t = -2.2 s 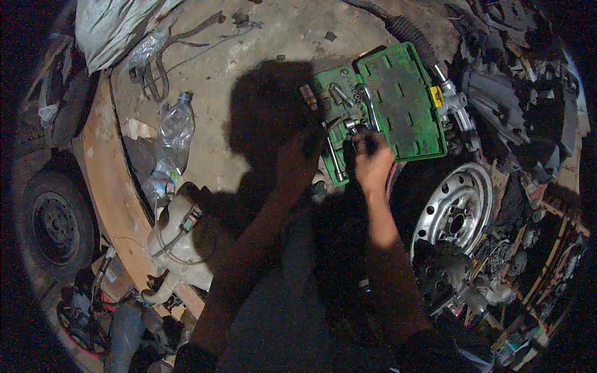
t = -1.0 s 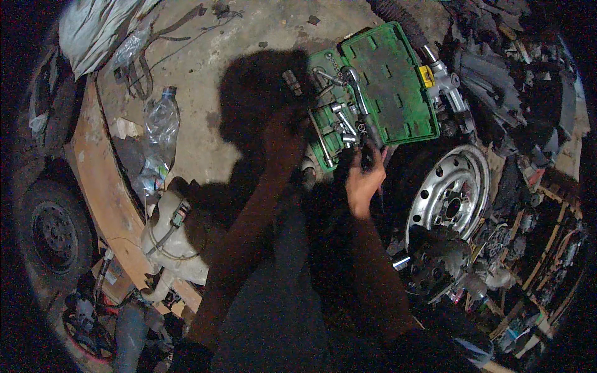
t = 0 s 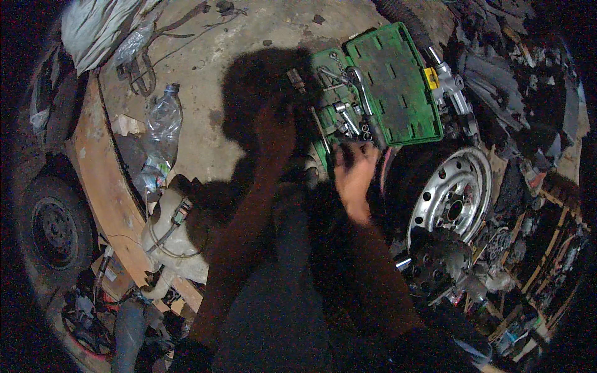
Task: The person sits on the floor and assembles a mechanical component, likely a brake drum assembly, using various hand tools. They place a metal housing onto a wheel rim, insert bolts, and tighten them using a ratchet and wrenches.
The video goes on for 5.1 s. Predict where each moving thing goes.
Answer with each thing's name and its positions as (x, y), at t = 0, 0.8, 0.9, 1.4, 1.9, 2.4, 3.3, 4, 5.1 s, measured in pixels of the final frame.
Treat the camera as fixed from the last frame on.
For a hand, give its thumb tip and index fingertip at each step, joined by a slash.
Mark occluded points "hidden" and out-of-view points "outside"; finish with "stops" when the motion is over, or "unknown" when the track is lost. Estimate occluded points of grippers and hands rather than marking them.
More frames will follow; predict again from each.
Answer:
ratchet wrench: (367, 106) (367, 106) (367, 106) (372, 105) (374, 172) (372, 185) (364, 191) (354, 190) (351, 184)
small steel socket: hidden hidden hidden hidden hidden hidden (284, 88) (318, 133) (357, 151)
left hand: (292, 105)/(283, 96) (308, 125)/(302, 109) (304, 117)/(297, 102) (302, 116)/(293, 103) (370, 151)/(374, 131) (361, 132)/(360, 123) (288, 94)/(280, 88) (330, 131)/(322, 124) (366, 146)/(358, 139)
right hand: (340, 152)/(347, 141) (342, 140)/(348, 132) (357, 127)/(369, 118) (370, 116)/(378, 109) (380, 174)/(366, 176) (385, 167)/(371, 168) (381, 173)/(367, 177) (375, 173)/(372, 170) (371, 169)/(375, 167)

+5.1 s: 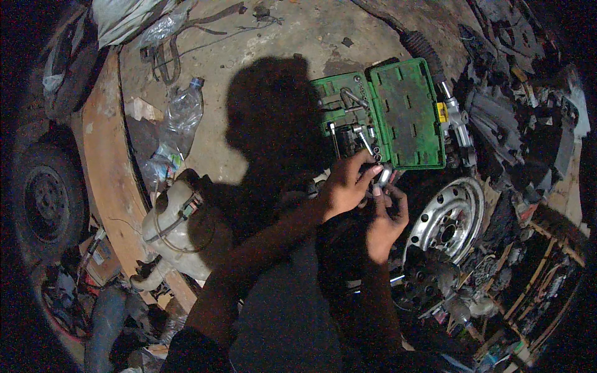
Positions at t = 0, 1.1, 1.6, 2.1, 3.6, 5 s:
ratchet wrench: (377, 196) (367, 201) (365, 204) (372, 207) (433, 321) (433, 320)
small steel socket: (369, 170) (359, 170) (357, 169) (356, 167) hidden hidden
left hand: (379, 167)/(371, 160) (370, 180)/(369, 172) (371, 180)/(369, 170) (363, 175)/(361, 171) (434, 321)/(452, 314) (432, 287)/(440, 281)
right hand: (380, 188)/(383, 187) (376, 191)/(369, 185) (381, 187)/(368, 187) (385, 190)/(370, 193) (453, 309)/(443, 302) (450, 302)/(441, 301)

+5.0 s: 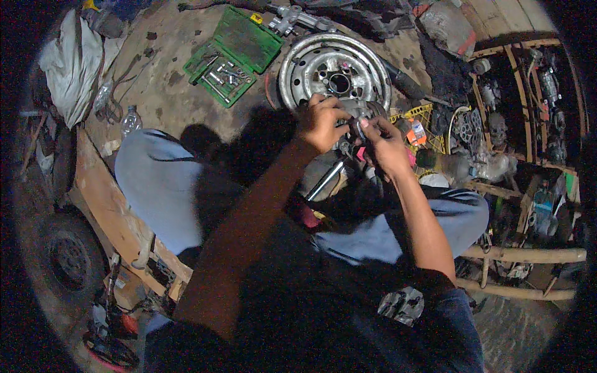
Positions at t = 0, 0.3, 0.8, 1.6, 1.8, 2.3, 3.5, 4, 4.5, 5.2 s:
ratchet wrench: (371, 156) (375, 156) (376, 162) (374, 166) (375, 163) (378, 163) (380, 169) (368, 176) stops
right hand: (363, 121)/(362, 131) (372, 117)/(366, 129) (375, 124)/(369, 136) (374, 126)/(362, 133) (377, 125)/(365, 133) (382, 124)/(371, 132) (389, 129)/(378, 139) (371, 138)/(360, 147) stops

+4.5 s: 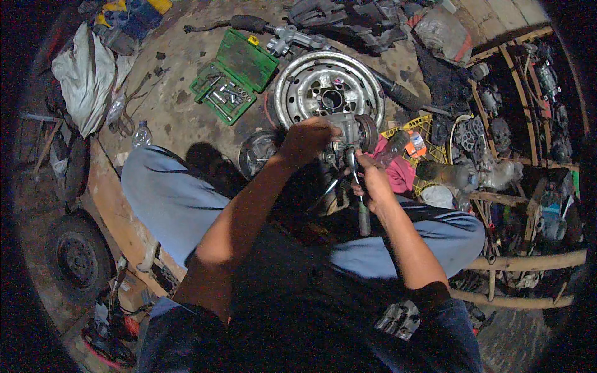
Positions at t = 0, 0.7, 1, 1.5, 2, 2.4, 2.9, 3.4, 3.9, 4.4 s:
ratchet wrench: (358, 186) (360, 188) (358, 187) (358, 187) (358, 189) (357, 188) (357, 189) (364, 177) (337, 156) (302, 147)
small steel socket: hidden hidden hidden hidden (330, 135) (331, 137) (322, 123) (310, 106) (273, 95) (254, 109)
left hand: (330, 138)/(336, 133) (334, 140)/(333, 134) (337, 142)/(333, 134) (338, 144)/(335, 136) (340, 138)/(332, 135) (340, 141)/(334, 135) (337, 143)/(334, 136) (325, 110)/(321, 105) (288, 90)/(291, 93) (259, 105)/(258, 107)
right hand: (359, 152)/(350, 162) (359, 152)/(351, 162) (357, 152)/(350, 162) (358, 151)/(350, 163) (359, 153)/(351, 163) (360, 153)/(352, 163) (357, 151)/(350, 163) (367, 136)/(357, 144) (340, 112)/(328, 126) (300, 100)/(290, 114)

